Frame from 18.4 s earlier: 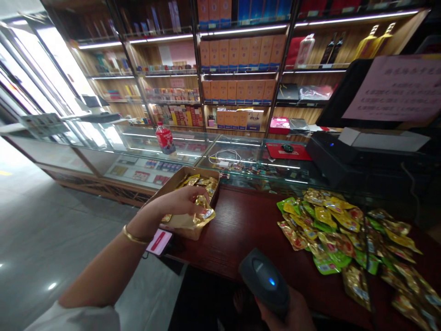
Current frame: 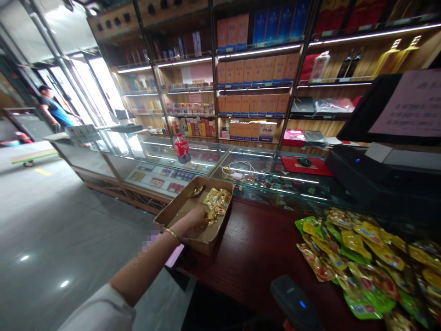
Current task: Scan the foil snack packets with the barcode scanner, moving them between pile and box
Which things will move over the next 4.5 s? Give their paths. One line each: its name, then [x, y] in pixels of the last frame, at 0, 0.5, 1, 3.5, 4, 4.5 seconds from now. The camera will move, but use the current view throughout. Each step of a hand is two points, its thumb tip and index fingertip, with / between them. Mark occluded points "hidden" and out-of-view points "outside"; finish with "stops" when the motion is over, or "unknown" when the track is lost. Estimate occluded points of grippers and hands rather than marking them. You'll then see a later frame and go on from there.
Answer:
gold foil snack packet: [209, 216] [252, 245] [254, 253] hidden hidden hidden
gold foil snack packet: hidden hidden hidden [224, 195] [249, 246] [249, 244]
left hand: [206, 221]/[206, 216] [257, 240]/[253, 234] [258, 240]/[256, 241] [225, 195]/[225, 190] [253, 240]/[251, 236] [251, 238]/[251, 235]

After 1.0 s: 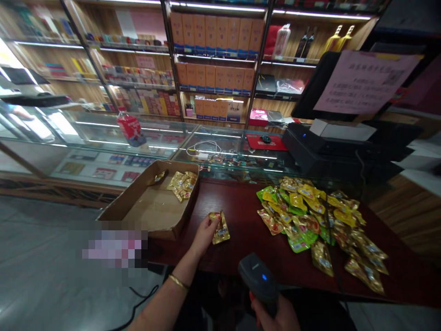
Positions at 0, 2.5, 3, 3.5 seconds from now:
gold foil snack packet: hidden [188, 178] [215, 223] [215, 221]
left hand: [222, 216]/[222, 217] [189, 179]/[188, 174] [218, 217]/[218, 213] [217, 216]/[217, 212]

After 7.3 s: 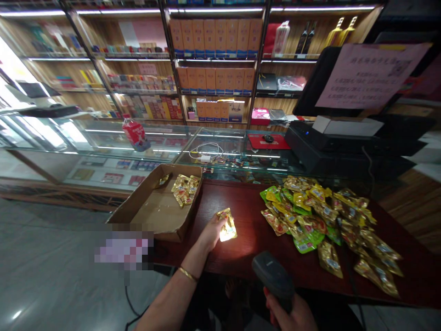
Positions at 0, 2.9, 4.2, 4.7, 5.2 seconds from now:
black handheld barcode scanner: hidden [260, 285] hidden hidden [265, 269]
gold foil snack packet: hidden [193, 184] [193, 184] [191, 181] [214, 196]
left hand: [229, 217]/[228, 214] [217, 239]/[223, 242] [274, 175]/[271, 165] [196, 184]/[194, 182] [216, 187]/[214, 180]

